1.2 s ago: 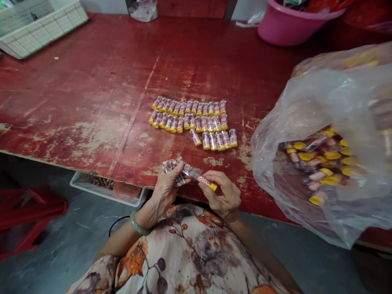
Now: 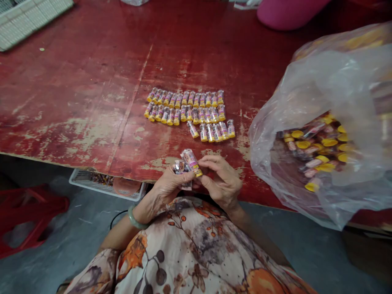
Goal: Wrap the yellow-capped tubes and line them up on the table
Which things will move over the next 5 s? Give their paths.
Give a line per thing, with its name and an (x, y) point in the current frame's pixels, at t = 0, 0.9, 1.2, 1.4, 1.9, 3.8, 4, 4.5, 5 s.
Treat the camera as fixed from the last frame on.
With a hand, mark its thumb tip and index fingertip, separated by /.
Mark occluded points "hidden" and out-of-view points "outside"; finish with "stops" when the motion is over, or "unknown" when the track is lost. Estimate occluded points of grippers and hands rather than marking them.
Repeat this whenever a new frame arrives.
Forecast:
stack of printed plastic wrappers: (181, 171) (181, 173) (181, 172) (180, 171) (180, 168) (191, 153) (197, 155) (192, 159) (183, 157)
yellow-capped tube: (192, 163) (195, 167) (195, 167) (190, 169) (189, 171) (189, 128) stops
yellow-capped tube: hidden hidden hidden hidden hidden (266, 191) (239, 224) (235, 177) (212, 168)
left hand: (196, 172)/(195, 168) (195, 177)/(195, 175) (196, 179)/(194, 178) (196, 178)/(193, 177) (194, 170)/(191, 166) (197, 148)/(198, 144) (208, 155)/(204, 148) (206, 158)/(200, 156) (193, 152)/(191, 151)
right hand: (202, 174)/(200, 165) (194, 183)/(196, 153) (197, 181)/(195, 156) (197, 182)/(195, 157) (197, 181)/(197, 158) (285, 187)/(265, 186) (243, 224)/(227, 215) (219, 185)/(222, 177) (211, 174)/(206, 167)

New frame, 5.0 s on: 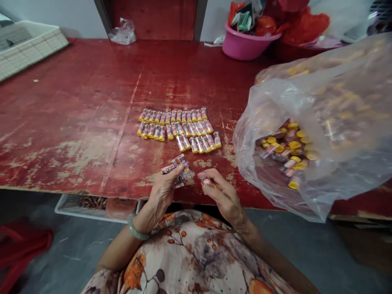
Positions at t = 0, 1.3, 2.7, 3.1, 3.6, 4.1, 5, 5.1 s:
stack of printed plastic wrappers: (178, 171) (169, 182) (174, 189) (174, 190) (171, 178) (162, 144) (170, 149) (168, 149)
yellow-capped tube: (205, 178) (186, 187) (186, 180) (186, 181) (182, 170) (169, 139) (174, 143) (174, 144)
yellow-capped tube: hidden hidden hidden hidden hidden hidden (236, 137) (227, 134)
left hand: (186, 165)/(184, 164) (182, 177)/(181, 176) (190, 189)/(189, 187) (190, 190)/(190, 188) (185, 174)/(182, 176) (176, 146)/(170, 148) (181, 151)/(174, 142) (182, 152)/(177, 142)
right hand: (204, 184)/(199, 177) (191, 195)/(187, 180) (196, 195)/(191, 192) (195, 196)/(191, 191) (196, 191)/(190, 187) (273, 146)/(269, 139) (229, 140)/(234, 131) (218, 136)/(223, 130)

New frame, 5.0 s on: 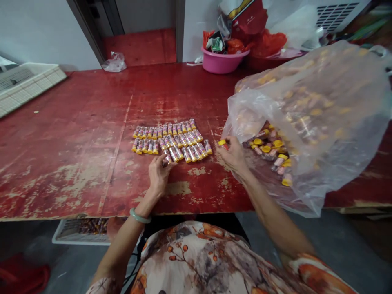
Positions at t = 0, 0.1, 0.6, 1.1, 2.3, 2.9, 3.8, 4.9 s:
stack of printed plastic wrappers: (164, 162) (163, 162) (155, 164) (147, 167) (161, 184) (157, 188) (152, 199) (152, 200)
yellow-capped tube: (224, 144) (216, 142) (202, 150) (202, 149) (180, 180) (184, 179) (180, 203) (177, 200)
left hand: (175, 163)/(168, 155) (176, 164)/(171, 155) (166, 161)/(169, 155) (157, 159)/(158, 160) (171, 184)/(170, 181) (164, 183)/(164, 181) (157, 187)/(157, 190) (155, 188)/(158, 191)
right hand: (218, 147)/(221, 139) (208, 145)/(212, 139) (195, 151)/(202, 145) (194, 150)/(202, 143) (174, 190)/(178, 182) (184, 184)/(181, 175) (178, 208)/(181, 203) (176, 203)/(179, 200)

